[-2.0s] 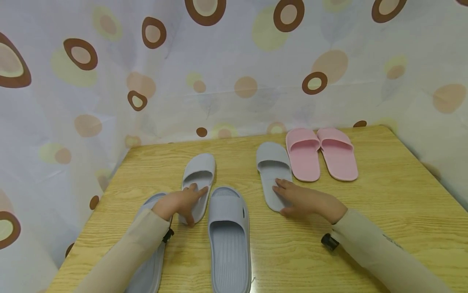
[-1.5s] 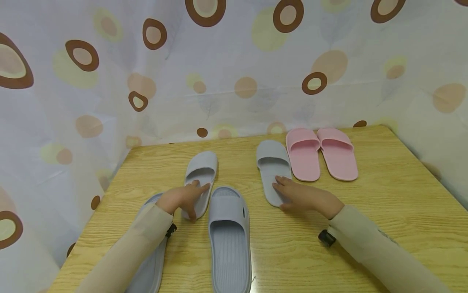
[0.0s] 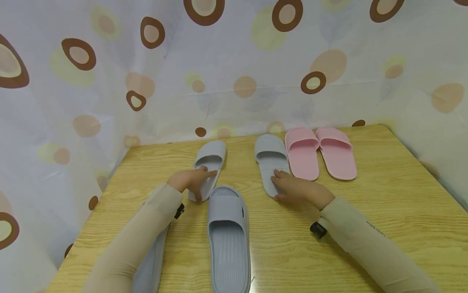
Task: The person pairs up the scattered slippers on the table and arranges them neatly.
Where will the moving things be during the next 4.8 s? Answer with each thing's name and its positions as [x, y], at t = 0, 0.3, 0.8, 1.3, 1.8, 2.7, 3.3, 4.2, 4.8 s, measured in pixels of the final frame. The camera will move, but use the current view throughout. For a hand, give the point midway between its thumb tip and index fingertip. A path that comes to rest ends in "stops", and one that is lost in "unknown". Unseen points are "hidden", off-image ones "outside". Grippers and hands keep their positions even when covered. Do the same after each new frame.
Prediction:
light gray slipper: [208, 169] [210, 168] [213, 164] [215, 162] [219, 160] [229, 158] [233, 156] [237, 157] [239, 157]
left hand: [216, 184] [218, 183] [221, 180] [222, 178] [225, 177] [232, 174] [237, 173] [244, 173] [250, 174]

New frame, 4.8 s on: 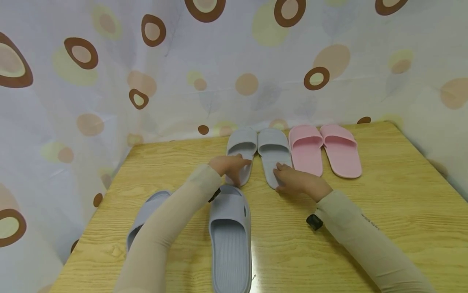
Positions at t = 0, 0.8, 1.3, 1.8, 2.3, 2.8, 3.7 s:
left hand: [252, 172] [255, 174] [255, 175] [255, 175] [254, 176] [245, 175] [227, 179]
right hand: [278, 178] [280, 177] [280, 177] [279, 177] [278, 182] [270, 179] [246, 184]

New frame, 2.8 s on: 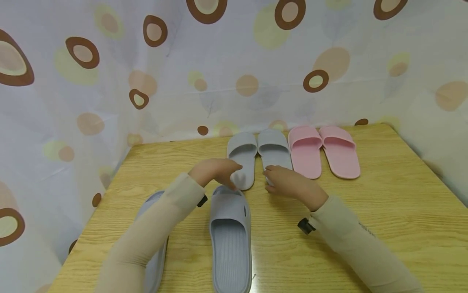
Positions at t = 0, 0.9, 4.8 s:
left hand: [245, 176] [227, 179] unknown
right hand: [269, 179] [247, 184] [228, 263]

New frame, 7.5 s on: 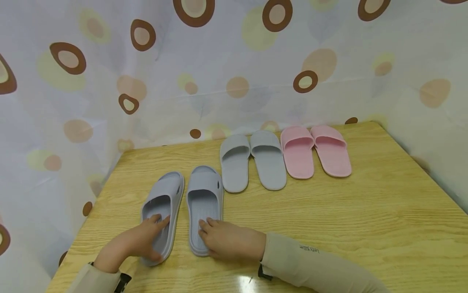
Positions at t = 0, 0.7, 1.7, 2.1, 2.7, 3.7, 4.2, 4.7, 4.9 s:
blue-gray thick-soled slipper: [162, 216] [165, 209] [166, 201] [167, 199] [168, 192] [171, 183] [172, 178] [173, 175] [174, 174]
blue-gray thick-soled slipper: [205, 208] [204, 202] [204, 191] [203, 188] [203, 184] [203, 177] [203, 174] stops
left hand: [175, 235] [178, 226] [179, 218] [181, 214] [183, 207] [186, 196] [188, 191] [189, 187] [190, 185]
right hand: [210, 237] [209, 228] [210, 216] [209, 212] [209, 206] [210, 199] [210, 194] stops

